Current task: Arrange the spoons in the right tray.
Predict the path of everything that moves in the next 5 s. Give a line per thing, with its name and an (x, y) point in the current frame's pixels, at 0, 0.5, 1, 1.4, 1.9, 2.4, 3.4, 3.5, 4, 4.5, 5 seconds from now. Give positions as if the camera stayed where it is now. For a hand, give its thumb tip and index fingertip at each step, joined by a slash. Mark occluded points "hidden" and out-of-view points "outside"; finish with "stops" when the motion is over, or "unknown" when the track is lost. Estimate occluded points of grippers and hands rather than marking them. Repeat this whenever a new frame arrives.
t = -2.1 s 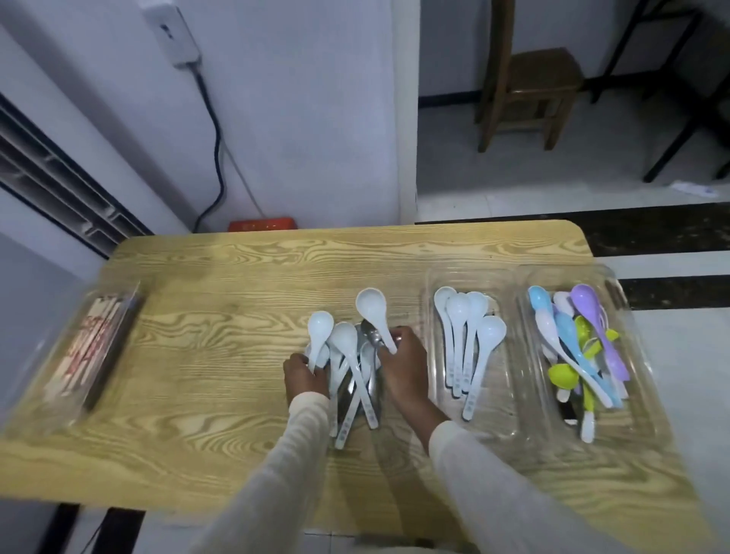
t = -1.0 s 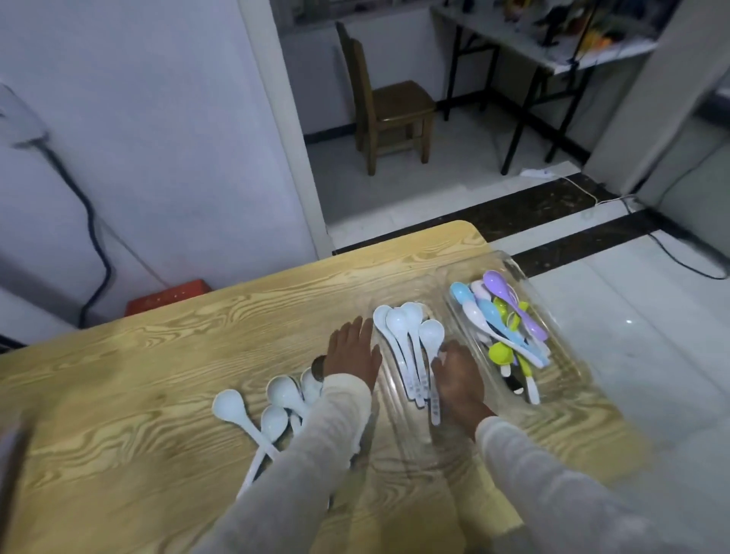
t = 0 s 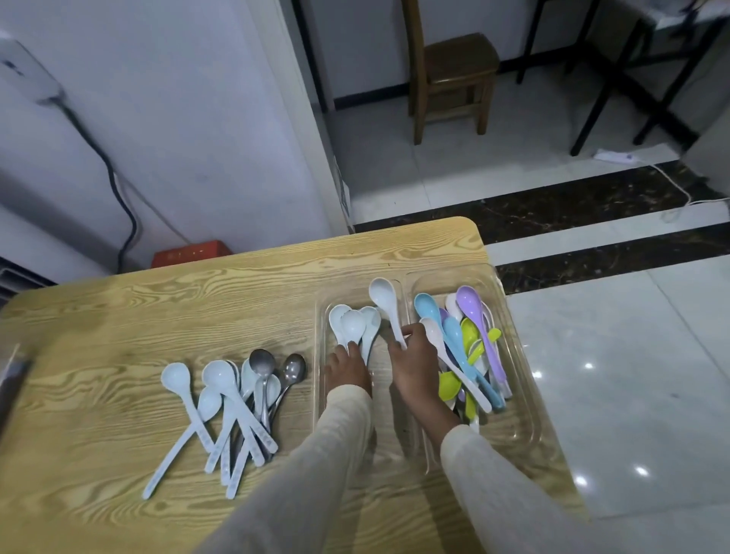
pale blue plastic spoon: (394, 316) (386, 309) (282, 341) (239, 377) (242, 354) stops
pale blue plastic spoon: (354, 342) (347, 340) (221, 371) (186, 408) (190, 399) stops
pale blue plastic spoon: (341, 336) (341, 336) (341, 336) (341, 336) (341, 336) (341, 336) (346, 346) (348, 343) (371, 351) (365, 348) (365, 347)
pale blue plastic spoon: (367, 339) (367, 339) (367, 339) (367, 339) (367, 339) (367, 339) (393, 318) (393, 320) (391, 326) (382, 336) (386, 334)
left hand: (355, 364)/(347, 343) (347, 353)/(339, 343) (225, 383)/(215, 373) (189, 421)/(185, 415) (215, 366)/(212, 333) (318, 349)/(321, 315) (348, 370)/(336, 347) (348, 367)/(341, 350) (378, 375)/(372, 363) (359, 371)/(362, 355) (357, 366)/(356, 357)
right hand: (395, 340)/(398, 334) (387, 334)/(391, 328) (275, 361)/(283, 363) (226, 398)/(235, 394) (255, 375)/(257, 363) (351, 384)/(355, 366) (391, 343)/(398, 324) (391, 344)/(398, 325) (388, 345)/(392, 330) (389, 356)/(387, 339) (382, 368)/(382, 352)

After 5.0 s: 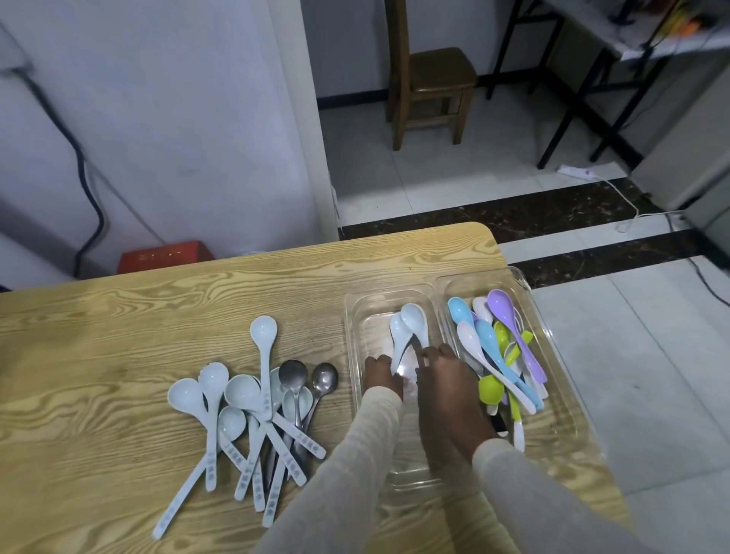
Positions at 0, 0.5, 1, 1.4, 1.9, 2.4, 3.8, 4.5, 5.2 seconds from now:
pale blue plastic spoon: (275, 418) (275, 418) (275, 418) (275, 418) (275, 418) (275, 418) (275, 418) (279, 414) (258, 394)
pale blue plastic spoon: (265, 366) (265, 366) (265, 366) (265, 366) (265, 366) (265, 366) (256, 360) (276, 350) (320, 341)
pale blue plastic spoon: (397, 353) (392, 347) (392, 347) (399, 351) (421, 350) stops
left hand: (393, 373)/(387, 363) (389, 369)/(384, 364) (390, 369)/(385, 363) (400, 366)/(395, 363) (424, 364)/(423, 358) (427, 363)/(418, 357) (222, 401)/(229, 388) (293, 409)/(270, 418) (266, 413)/(250, 414)
right hand: (424, 374)/(422, 358) (420, 365)/(420, 360) (421, 353)/(420, 345) (448, 357)/(441, 335) (449, 364)/(444, 341) (447, 366)/(446, 339) (263, 377)/(268, 375) (296, 370)/(292, 361) (339, 361)/(335, 350)

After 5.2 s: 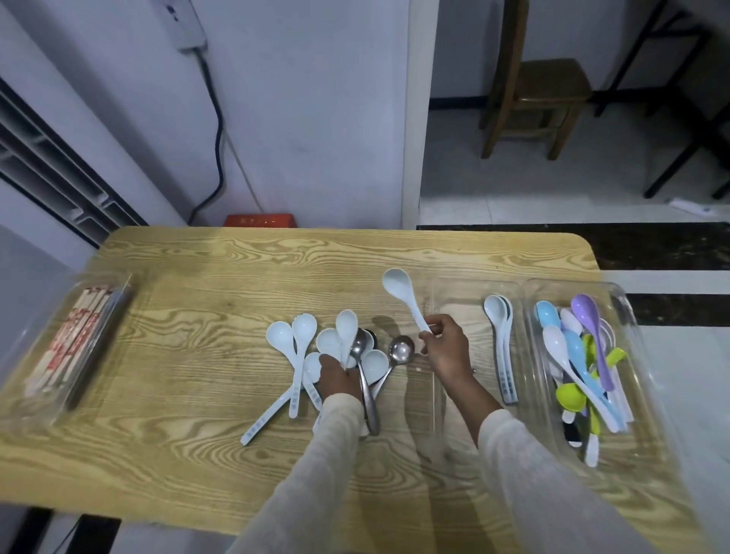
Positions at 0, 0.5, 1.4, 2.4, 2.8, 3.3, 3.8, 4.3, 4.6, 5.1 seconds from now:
pale blue plastic spoon: (344, 347) (414, 309) (441, 295) (499, 338) (486, 328) (486, 327) (484, 345) stops
pale blue plastic spoon: (414, 310) (485, 338) (493, 331) (492, 340) stops
pale blue plastic spoon: (299, 362) (299, 362) (299, 362) (299, 362) (299, 362) (299, 362) (299, 362) (299, 362) (298, 351) (291, 348)
pale blue plastic spoon: (349, 376) (349, 376) (349, 376) (349, 376) (349, 376) (349, 376) (349, 376) (336, 367) (333, 353) (372, 330)
left hand: (350, 364)/(334, 363) (417, 326)/(409, 326) (440, 311)/(433, 309) (437, 327)/(430, 299) (419, 323)/(413, 296) (416, 323)/(411, 300) (348, 340)/(343, 317) (304, 378)/(296, 358) (302, 373)/(290, 366) (287, 362)/(277, 360)
right hand: (424, 333)/(423, 322) (489, 359)/(491, 352) (486, 364)/(487, 355) (492, 324)/(500, 337) (487, 337)/(490, 326) (486, 333)/(483, 334) (391, 319)/(386, 308) (342, 379)/(345, 375) (341, 365)/(344, 361) (377, 343)/(377, 340)

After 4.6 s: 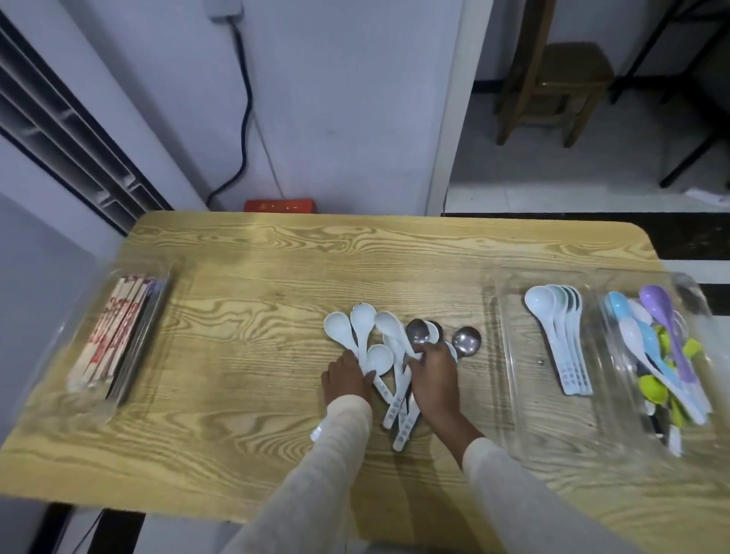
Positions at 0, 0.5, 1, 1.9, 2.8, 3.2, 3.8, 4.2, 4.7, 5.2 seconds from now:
pale blue plastic spoon: (363, 343) (360, 340) (464, 288) (490, 285) (499, 285) (541, 296) (553, 334) (547, 321) (543, 321) (546, 328)
pale blue plastic spoon: (405, 345) (456, 323) (577, 343) (554, 320) (552, 323) hidden hidden hidden hidden hidden
left hand: (367, 366)/(351, 358) (356, 355)/(343, 353) (453, 305)/(443, 305) (477, 301)/(471, 299) (486, 300)/(480, 297) (530, 319)/(526, 310) (534, 322)/(521, 286) (518, 328)/(504, 296) stops
right hand: (411, 357)/(413, 354) (456, 336)/(455, 332) (560, 337)/(566, 334) (548, 334)/(552, 337) (545, 331)/(550, 337) (544, 297)/(539, 306) (549, 331)/(552, 335) (550, 330)/(552, 313) (545, 325)/(538, 323) (542, 319)/(542, 323)

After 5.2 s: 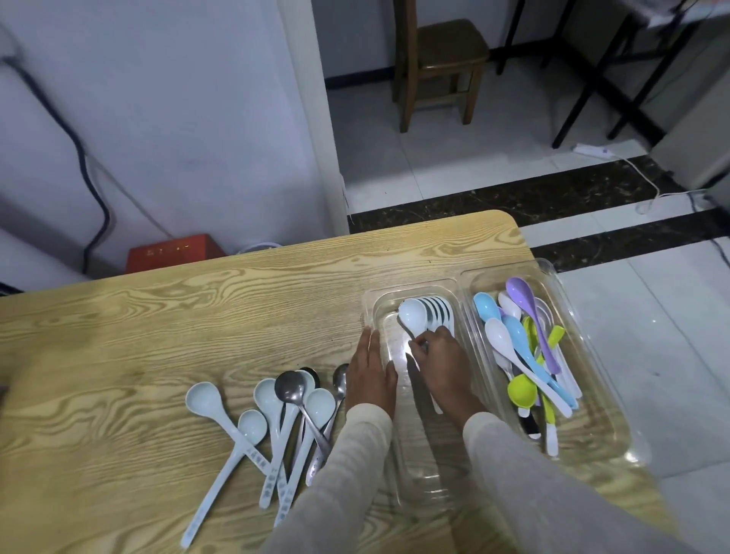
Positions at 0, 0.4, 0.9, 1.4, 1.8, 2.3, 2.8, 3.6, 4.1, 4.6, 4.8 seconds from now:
pale blue plastic spoon: (229, 427) (229, 427) (229, 427) (223, 422) (193, 421) (182, 383) (333, 337) (346, 317) (345, 321) (403, 337) (430, 348)
pale blue plastic spoon: (283, 440) (283, 440) (283, 440) (275, 440) (258, 435) (294, 378) (429, 361) (418, 345) (420, 349) (422, 344) (422, 342)
left hand: (387, 358)/(372, 326) (310, 385)/(300, 356) (230, 451)/(216, 438) (240, 437)/(225, 439) (196, 448)/(198, 447) (186, 404)/(188, 419) (326, 359)/(328, 368) (341, 336)/(341, 342) (340, 341)/(341, 347) (403, 355)/(400, 354) (386, 350)/(371, 324)
right hand: (413, 339)/(418, 341) (349, 327)/(343, 319) (270, 434)/(283, 438) (266, 437)/(270, 439) (235, 443)/(255, 434) (281, 391)/(284, 391) (418, 366)/(429, 367) (414, 359)/(416, 350) (407, 350)/(413, 348) (398, 328)/(404, 339) (422, 332)/(430, 345)

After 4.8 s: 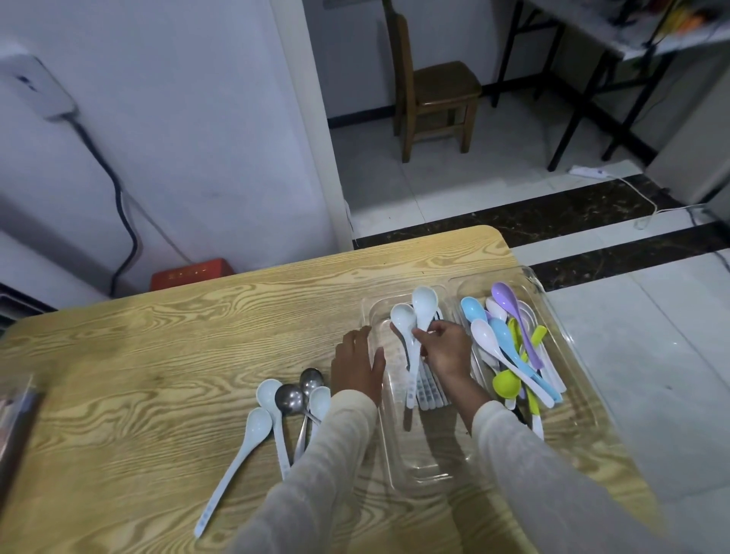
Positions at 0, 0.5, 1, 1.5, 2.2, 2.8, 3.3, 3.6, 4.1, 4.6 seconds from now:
pale blue plastic spoon: (417, 343) (408, 358) (408, 356) (407, 348) (398, 352) (411, 348) (408, 347) (416, 354) stops
long pale blue plastic spoon: (234, 468) (234, 468) (234, 468) (234, 468) (234, 468) (234, 468) (234, 468) (234, 468) (235, 464) (195, 445)
left hand: (378, 345)/(366, 324) (384, 342)/(371, 313) (386, 356)/(373, 333) (390, 357)/(380, 343) (392, 357)/(383, 342) (389, 357)/(380, 340) (379, 347)/(374, 323) (325, 364)/(320, 341) (239, 466)/(226, 449) (188, 461)/(197, 461)
right hand: (412, 331)/(419, 342) (400, 346)/(412, 334) (404, 349)/(417, 336) (402, 343)/(417, 344) (397, 351)/(415, 347) (402, 347)/(418, 332) (399, 347)/(413, 344) (357, 334)/(352, 325) (282, 417)/(280, 417) (285, 444)/(275, 422)

